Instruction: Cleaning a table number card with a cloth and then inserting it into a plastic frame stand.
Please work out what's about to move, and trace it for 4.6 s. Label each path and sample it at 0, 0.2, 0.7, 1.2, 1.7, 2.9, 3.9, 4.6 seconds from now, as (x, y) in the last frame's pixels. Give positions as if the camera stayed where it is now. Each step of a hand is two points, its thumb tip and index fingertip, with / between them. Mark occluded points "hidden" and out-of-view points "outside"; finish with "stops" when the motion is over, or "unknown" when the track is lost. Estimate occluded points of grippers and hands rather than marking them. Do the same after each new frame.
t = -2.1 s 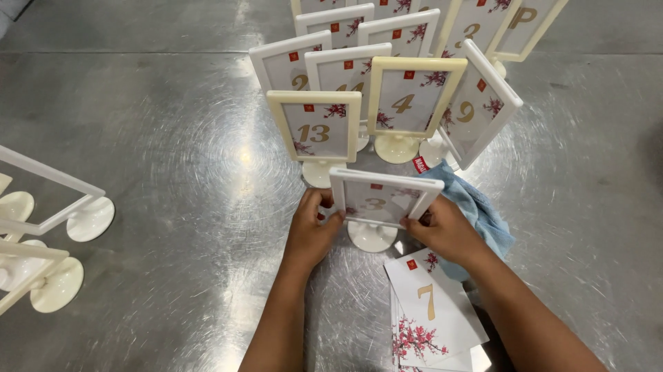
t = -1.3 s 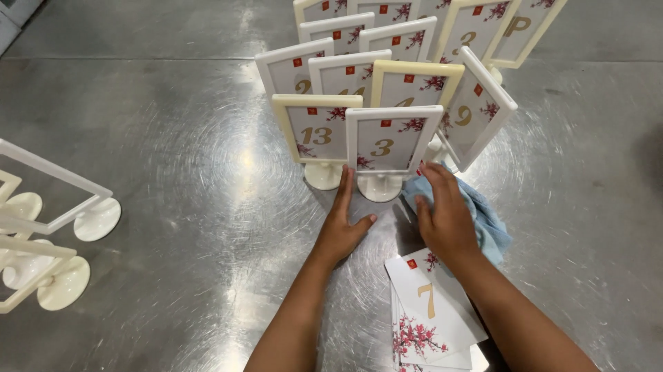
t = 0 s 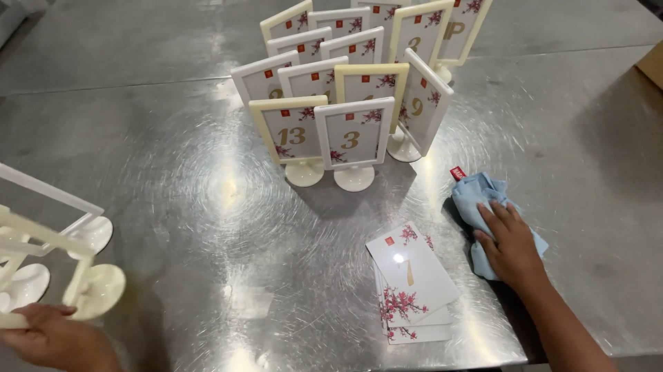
empty cream frame stand: (33, 271) (165, 213) (408, 194) (364, 195) (348, 188) (358, 186) stops
light blue cloth with red tag: (490, 219) (488, 216) (501, 222) (501, 222) (480, 205) (370, 249) (361, 230) (386, 217)
left hand: (26, 311)/(32, 313) (164, 259)/(164, 259) (382, 226)/(399, 218) (319, 219)/(374, 174) (302, 205)/(358, 170) (321, 195)/(367, 176) (324, 195)/(359, 174) (319, 197)/(358, 172)
right hand: (479, 234)/(481, 206) (476, 237)/(497, 198) (438, 232)/(445, 193) (415, 241)/(412, 202) (498, 214)/(494, 187) (389, 243)/(378, 247) (382, 244)/(358, 245) (394, 227)/(385, 230)

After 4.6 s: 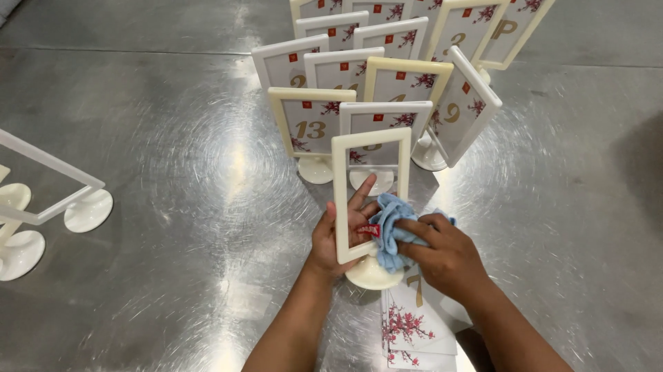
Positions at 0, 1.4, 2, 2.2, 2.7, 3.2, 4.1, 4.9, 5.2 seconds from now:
empty cream frame stand: (372, 196) (375, 203) (366, 200) (380, 207) (362, 196) (386, 218) (391, 214) (381, 221) (378, 192)
light blue cloth with red tag: (401, 232) (412, 217) (407, 224) (440, 208) (402, 217) (406, 173) (449, 151) (412, 166) (369, 215)
left hand: (331, 202)/(375, 177) (325, 212)/(383, 181) (313, 204)/(377, 179) (328, 207)/(391, 187) (312, 201)/(374, 174) (352, 217)/(399, 197) (355, 230)/(394, 191) (350, 216)/(393, 201) (337, 191)/(377, 202)
right hand: (407, 242)/(397, 244) (424, 237)/(407, 216) (426, 237)/(402, 230) (457, 228)/(443, 208) (414, 243)/(391, 222) (419, 191)/(400, 174) (460, 166)/(458, 133) (420, 193)/(404, 174) (361, 247)/(336, 240)

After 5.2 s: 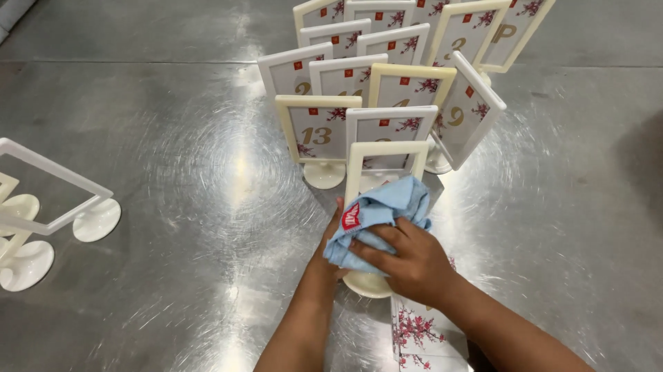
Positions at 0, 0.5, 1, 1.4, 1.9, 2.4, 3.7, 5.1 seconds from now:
empty cream frame stand: (382, 196) (379, 196) (372, 239) (387, 198) (377, 196) (372, 199) (372, 204) (379, 212)
light blue cloth with red tag: (378, 219) (367, 229) (385, 188) (358, 250) (376, 241) (397, 241) (401, 235) (470, 222)
left hand: (342, 196)/(381, 206) (341, 197)/(390, 188) (372, 207)/(396, 207) (349, 190)/(388, 198) (332, 194)/(385, 185) (331, 202)/(378, 180) (326, 209)/(374, 177) (384, 247)/(348, 180)
right hand: (370, 251)/(344, 245) (361, 255)/(345, 247) (395, 218)/(361, 209) (367, 280)/(340, 272) (374, 269)/(357, 274) (415, 262)/(390, 249) (412, 254)/(391, 260) (389, 274)/(395, 246)

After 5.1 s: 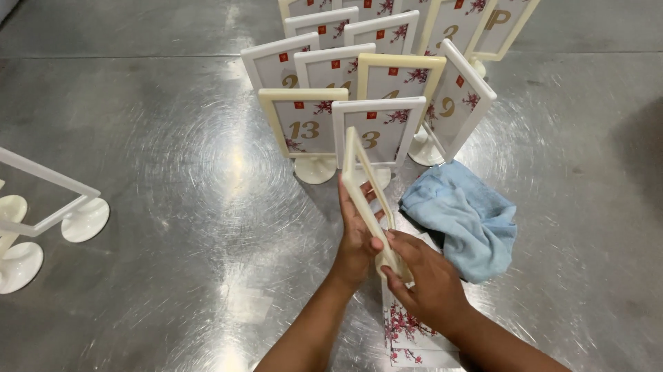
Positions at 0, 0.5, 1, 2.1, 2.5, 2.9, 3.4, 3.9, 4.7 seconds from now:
empty cream frame stand: (373, 207) (369, 202) (357, 195) (363, 195) (347, 190) (369, 191) (372, 195) (374, 196) (360, 192)
light blue cloth with red tag: (463, 217) (463, 217) (458, 208) (359, 282) (390, 248) (370, 272) (363, 287) (356, 270) (390, 231)
left hand: (378, 244)/(341, 175) (310, 207)/(384, 177) (306, 195)/(369, 170) (316, 201)/(374, 176) (307, 201)/(362, 174) (327, 205)/(373, 178) (327, 203)/(379, 180) (334, 202)/(382, 181) (320, 198)/(370, 175)
right hand: (384, 270)/(389, 241) (423, 231)/(415, 204) (450, 231)/(450, 214) (381, 284)/(362, 283) (414, 250)/(396, 238) (391, 265)/(377, 265) (383, 279)/(370, 273) (374, 278)/(360, 270) (416, 246)/(390, 225)

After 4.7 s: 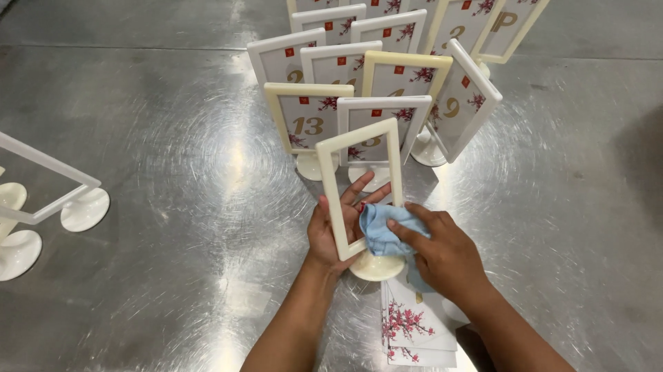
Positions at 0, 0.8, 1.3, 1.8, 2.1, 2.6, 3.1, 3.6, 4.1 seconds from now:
empty cream frame stand: (363, 190) (366, 188) (380, 201) (362, 194) (350, 192) (361, 198) (381, 204) (386, 210) (372, 207)
light blue cloth with red tag: (392, 230) (372, 259) (442, 204) (402, 213) (395, 212) (417, 178) (426, 180) (418, 163) (401, 172)
left hand: (322, 195)/(373, 174) (322, 200)/(379, 173) (328, 198)/(398, 187) (303, 195)/(376, 175) (296, 209)/(366, 172) (302, 203)/(379, 176) (328, 203)/(392, 181) (338, 213)/(398, 190) (325, 213)/(384, 189)
right hand: (416, 246)/(391, 224) (382, 272)/(376, 256) (461, 219)/(445, 200) (431, 227)/(407, 209) (424, 222)/(395, 210) (433, 187)/(421, 163) (449, 190)/(437, 167) (446, 170)/(424, 149) (431, 183)/(407, 165)

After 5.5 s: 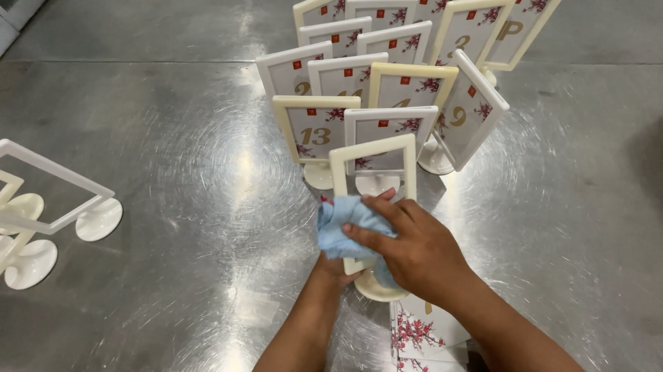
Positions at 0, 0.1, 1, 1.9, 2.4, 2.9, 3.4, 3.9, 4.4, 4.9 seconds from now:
white frame stand with number 3 card: (386, 139) (386, 139) (386, 139) (386, 139) (386, 139) (386, 139) (386, 139) (386, 139) (386, 139) (403, 123)
empty cream frame stand: (375, 198) (384, 208) (377, 198) (356, 195) (358, 199) (348, 196) (382, 204) (374, 193) (355, 178) (375, 168)
light blue cloth with red tag: (352, 229) (361, 205) (346, 211) (406, 251) (384, 239) (451, 200) (478, 217) stops
cream frame stand with number 4 card: (409, 96) (409, 96) (409, 96) (409, 96) (409, 96) (409, 96) (409, 96) (409, 96) (409, 96) (425, 78)
left hand: (329, 197)/(391, 190) (335, 199)/(392, 193) (337, 194)/(383, 189) (305, 205)/(371, 179) (305, 216)/(372, 180) (297, 209)/(362, 177) (383, 245)/(360, 177) (358, 210)/(332, 184) (354, 199)/(316, 179) (371, 203)/(336, 174)
right hand: (381, 238)/(348, 228) (385, 216)/(363, 199) (390, 232)/(350, 212) (432, 247)/(411, 249) (409, 244)/(385, 234) (453, 227)/(456, 195) (376, 277)/(390, 250) (407, 231)/(408, 207) (396, 239)/(393, 192) (409, 226)/(413, 182)

